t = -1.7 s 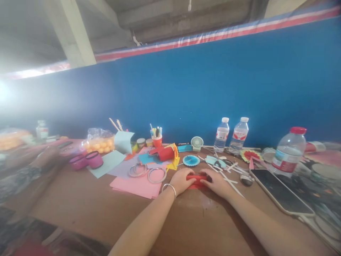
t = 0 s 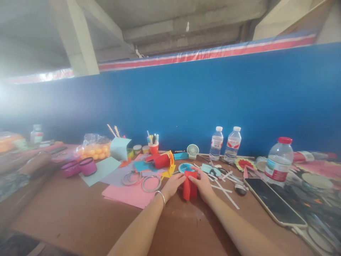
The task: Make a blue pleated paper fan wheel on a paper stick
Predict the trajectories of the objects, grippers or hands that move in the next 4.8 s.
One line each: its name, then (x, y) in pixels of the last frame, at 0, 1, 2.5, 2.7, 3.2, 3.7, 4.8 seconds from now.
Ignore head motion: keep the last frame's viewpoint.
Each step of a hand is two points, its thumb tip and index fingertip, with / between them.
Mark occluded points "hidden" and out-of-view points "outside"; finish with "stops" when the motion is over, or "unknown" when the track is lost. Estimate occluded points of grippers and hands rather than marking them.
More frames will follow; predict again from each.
red paper rectangle: (190, 186) (186, 178) (188, 179) (188, 179) (190, 178) stops
left hand: (187, 179)/(191, 177) (184, 174)/(183, 171) (184, 178)/(186, 175) (184, 177)/(186, 174) (183, 176)/(186, 174) (183, 177)/(186, 174) (181, 173)/(180, 171)
right hand: (190, 176)/(191, 167) (188, 176)/(188, 177) (195, 172)/(195, 173) (195, 171)/(195, 173) (195, 171)/(195, 172) (196, 172)/(195, 173) (200, 171)/(201, 172)

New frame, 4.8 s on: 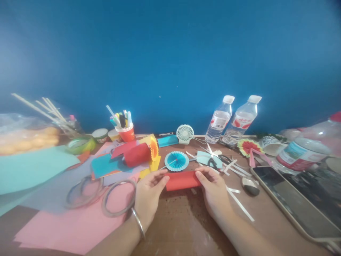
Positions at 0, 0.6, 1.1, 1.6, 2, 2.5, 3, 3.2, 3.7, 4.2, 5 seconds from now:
red paper rectangle: (183, 181) (181, 181) (182, 180) (181, 179) (184, 182) (184, 182) (184, 181) (183, 180) (183, 180) (184, 181) (184, 206)
left hand: (168, 177)/(166, 172) (166, 178)/(164, 177) (166, 179)/(164, 176) (165, 178)/(163, 176) (170, 181)/(176, 173) (170, 181)/(176, 174) (168, 178)/(171, 175) (167, 177)/(166, 172) (166, 178)/(165, 174) (166, 178)/(165, 177) (168, 208)/(169, 215)
right hand: (198, 172)/(198, 172) (197, 172)/(197, 173) (197, 171)/(196, 171) (196, 171)/(195, 170) (196, 171)/(195, 169) (196, 171)/(196, 169) (198, 171)/(199, 172) (199, 172)/(201, 172) (199, 172)/(200, 172) (200, 171)/(200, 172) (199, 210)/(203, 217)

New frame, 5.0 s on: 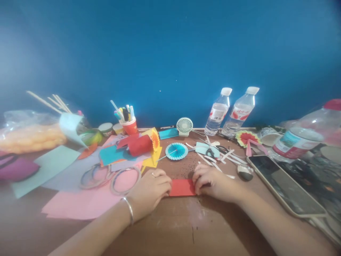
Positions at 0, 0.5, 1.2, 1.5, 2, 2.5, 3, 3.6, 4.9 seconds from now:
red paper rectangle: (182, 188) (181, 188) (182, 190) (182, 190) (182, 189) (181, 189) (182, 178) (180, 176) (185, 179)
left hand: (167, 190)/(168, 195) (170, 205)/(179, 197) (175, 208)/(185, 196) (175, 209)/(185, 198) (174, 210)/(183, 197) (176, 214)/(181, 197) (168, 184)/(175, 184) (172, 197)/(180, 187) (176, 184)/(180, 173)
right hand: (194, 191)/(198, 197) (203, 195)/(197, 201) (193, 192)/(184, 187) (193, 193)/(183, 184) (196, 194)/(197, 186) (194, 187)/(193, 184) (202, 183)/(198, 188) (189, 197)/(183, 184) (192, 182)/(187, 170)

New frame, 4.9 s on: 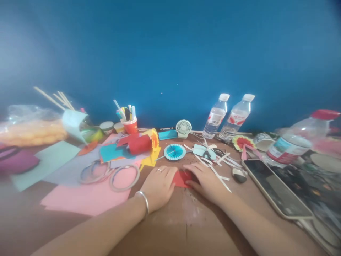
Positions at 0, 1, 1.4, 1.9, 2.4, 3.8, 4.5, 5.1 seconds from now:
left hand: (173, 183)/(177, 172) (172, 181)/(176, 175) (172, 181)/(176, 177) (170, 180)/(174, 170) (165, 181)/(171, 176) (173, 179)/(177, 176) (171, 174)/(173, 172) (168, 171)/(169, 171)
right hand: (189, 181)/(184, 170) (188, 181)/(189, 177) (188, 181)/(188, 176) (189, 182)/(185, 173) (192, 183)/(189, 178) (192, 174)/(191, 177) (195, 170)/(194, 173) (197, 170)/(196, 172)

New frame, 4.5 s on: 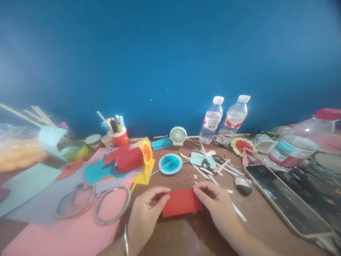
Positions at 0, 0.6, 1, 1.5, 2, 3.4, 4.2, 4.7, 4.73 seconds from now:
left hand: (167, 195)/(170, 192) (163, 192)/(164, 190) (166, 195)/(170, 192) (165, 194)/(172, 192) (165, 194)/(172, 192) (171, 221)/(179, 218) (171, 245)/(183, 218) (163, 235)/(179, 222) (163, 234)/(179, 222)
right hand: (195, 189)/(194, 191) (196, 188)/(195, 188) (196, 186)/(195, 186) (196, 187)/(195, 185) (195, 187)/(194, 185) (202, 211)/(199, 220) (186, 203)/(185, 205) (185, 208)/(184, 206) (185, 208)/(183, 205)

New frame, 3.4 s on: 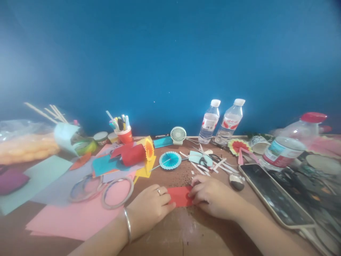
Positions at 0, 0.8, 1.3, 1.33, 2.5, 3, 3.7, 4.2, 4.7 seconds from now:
left hand: (169, 208)/(176, 206) (168, 228)/(180, 207) (161, 218)/(175, 210) (161, 218)/(176, 210) (164, 226)/(180, 205) (159, 230)/(178, 204) (167, 209)/(170, 200) (156, 204)/(171, 188) (165, 196)/(168, 197)
right hand: (196, 201)/(193, 209) (183, 194)/(182, 196) (182, 199)/(181, 197) (182, 199)/(180, 197) (185, 199)/(183, 188) (189, 198)/(193, 186) (185, 209)/(179, 194) (187, 208)/(178, 189) (186, 204)/(177, 192)

